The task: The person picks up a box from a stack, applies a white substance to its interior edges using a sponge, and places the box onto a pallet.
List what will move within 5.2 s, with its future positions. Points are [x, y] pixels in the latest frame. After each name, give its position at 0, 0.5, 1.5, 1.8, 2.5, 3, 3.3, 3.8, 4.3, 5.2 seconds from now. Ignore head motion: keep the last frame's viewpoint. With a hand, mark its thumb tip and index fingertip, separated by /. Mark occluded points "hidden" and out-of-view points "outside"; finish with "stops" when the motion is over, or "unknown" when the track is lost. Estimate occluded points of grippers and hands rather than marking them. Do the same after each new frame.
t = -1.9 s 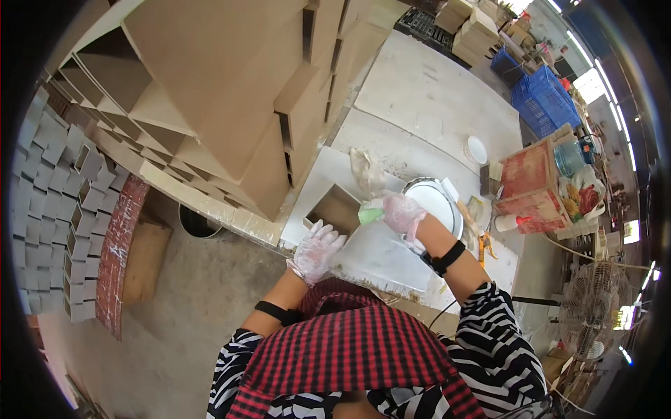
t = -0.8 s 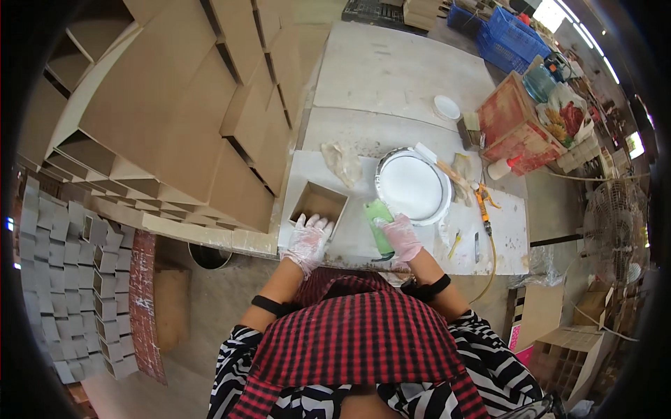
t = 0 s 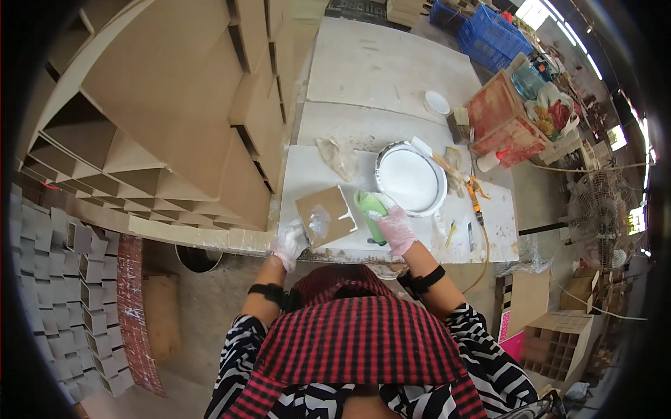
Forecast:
green sponge: [372, 213] [327, 196] [318, 239] [313, 237] [343, 200] [331, 200] [341, 189] [341, 203] [320, 239] [369, 171]
right hand: [368, 215]/[368, 197] [337, 215]/[321, 195] [335, 242]/[315, 242] [326, 232]/[309, 230] [346, 203]/[335, 188] [344, 212]/[328, 198] [345, 206]/[332, 188] [354, 220]/[336, 208] [327, 241]/[327, 241] [368, 172]/[370, 164]

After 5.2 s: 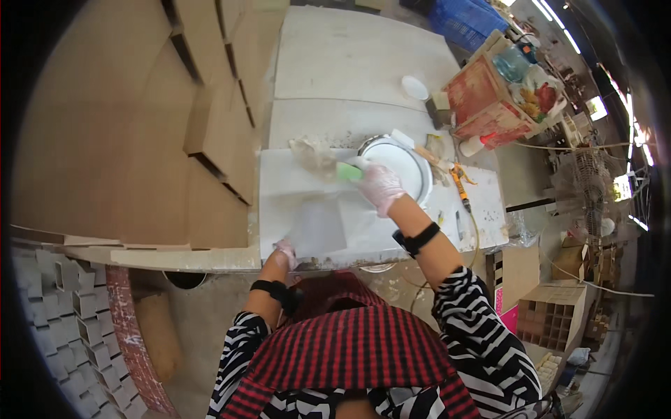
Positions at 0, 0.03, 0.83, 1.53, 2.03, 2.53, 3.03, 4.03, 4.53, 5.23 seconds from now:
small open cardboard box: hidden hidden [311, 218] [327, 200] [319, 187] [315, 185] [310, 187] hidden hidden [314, 205]
green sponge: [349, 172] [358, 173] [410, 183] [390, 180] [340, 230] [355, 204] [369, 186] [328, 219] [326, 255] [360, 205]
right hand: [348, 175]/[349, 164] [356, 177]/[359, 165] [407, 177]/[399, 177] [389, 182]/[382, 167] [356, 230]/[339, 215] [362, 216]/[350, 197] [374, 197]/[366, 177] [338, 223]/[318, 208] [341, 247]/[308, 234] [372, 211]/[351, 197]

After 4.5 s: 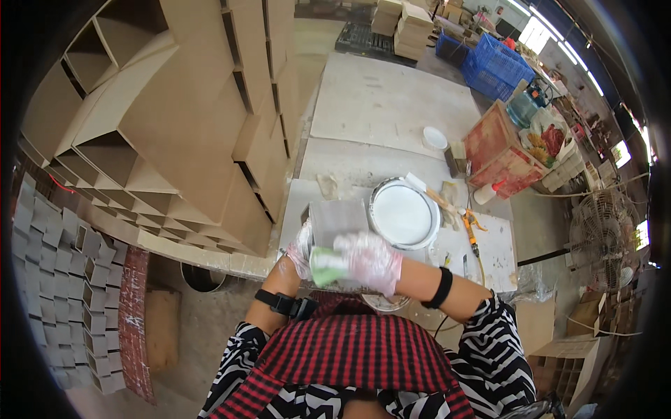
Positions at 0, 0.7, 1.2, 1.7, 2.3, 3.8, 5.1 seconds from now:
small open cardboard box: hidden [325, 224] [340, 236] [344, 241] [340, 233] [322, 207] [329, 217]
green sponge: [327, 265] [362, 227] [353, 196] [337, 213] [321, 269] [348, 231] [339, 229]
right hand: [341, 261]/[314, 244] [373, 234]/[355, 219] [358, 210]/[346, 196] [347, 225]/[325, 215] [336, 260]/[316, 241] [359, 240]/[348, 220] [357, 236]/[333, 224]

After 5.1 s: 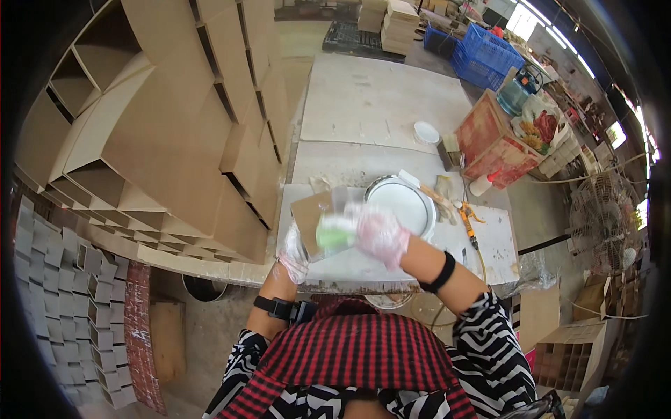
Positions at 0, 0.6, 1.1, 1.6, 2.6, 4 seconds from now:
small open cardboard box: [325, 221] [337, 224] [337, 234] [344, 239] [341, 241] [338, 241]
green sponge: [334, 233] [324, 253] [329, 247] [319, 208] [315, 219] [376, 212]
left hand: [305, 209]/[328, 204] [325, 211]/[345, 208] [325, 212]/[348, 210] [325, 210]/[348, 210] [308, 211]/[339, 213] [315, 223]/[330, 218]
right hand: [353, 239]/[328, 229] [335, 251]/[313, 241] [335, 244]/[323, 234] [335, 215]/[320, 199] [331, 224]/[317, 214] [373, 207]/[373, 197]

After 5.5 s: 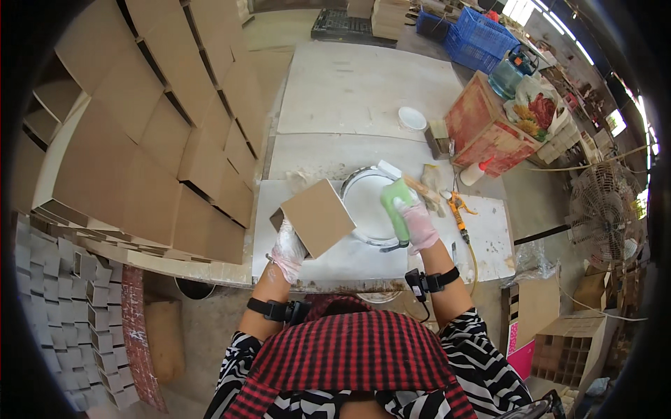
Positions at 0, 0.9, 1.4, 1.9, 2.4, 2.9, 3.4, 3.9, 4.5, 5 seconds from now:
small open cardboard box: [316, 218] [324, 218] [324, 224] [304, 217] [304, 224] [310, 234] [314, 231] [312, 238] [307, 234] [304, 231]
green sponge: [396, 205] [331, 259] [325, 240] [336, 235] [355, 199] [330, 241] [311, 272] [306, 211] [289, 267] [337, 176]
left hand: [286, 203]/[311, 199] [306, 205]/[331, 199] [303, 205]/[328, 198] [279, 199]/[306, 187] [273, 208]/[299, 196] [282, 215]/[311, 205] [293, 221]/[322, 214] [290, 218]/[313, 209] unknown
right hand: [390, 203]/[388, 195] [341, 252]/[317, 243] [340, 243]/[318, 231] [349, 234]/[333, 217] [354, 217]/[343, 194] [338, 242]/[319, 235] [322, 258]/[298, 257] [318, 221]/[295, 211] [299, 260]/[276, 251] [330, 172]/[322, 158]

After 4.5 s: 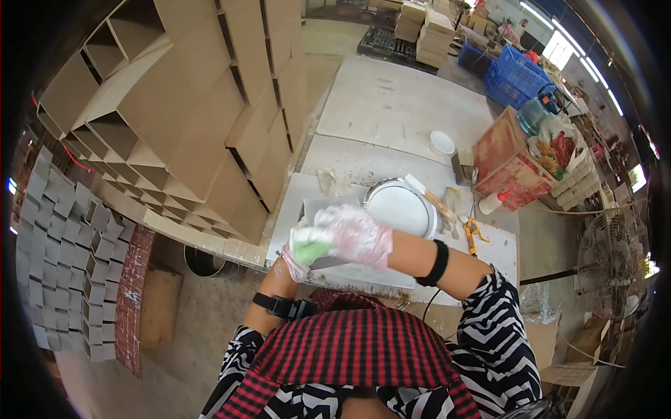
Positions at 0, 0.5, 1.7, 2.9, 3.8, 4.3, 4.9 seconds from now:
small open cardboard box: [330, 224] [327, 221] [321, 213] [324, 207] [311, 197] [314, 197] [317, 214]
green sponge: [309, 247] [369, 174] [299, 228] [370, 173] [339, 197] [355, 178] [343, 190]
right hand: [320, 243]/[300, 230] [363, 169]/[357, 156] [322, 216]/[298, 191] [365, 170]/[365, 146] [336, 213]/[343, 166] [361, 193]/[369, 148] [352, 201]/[359, 157]

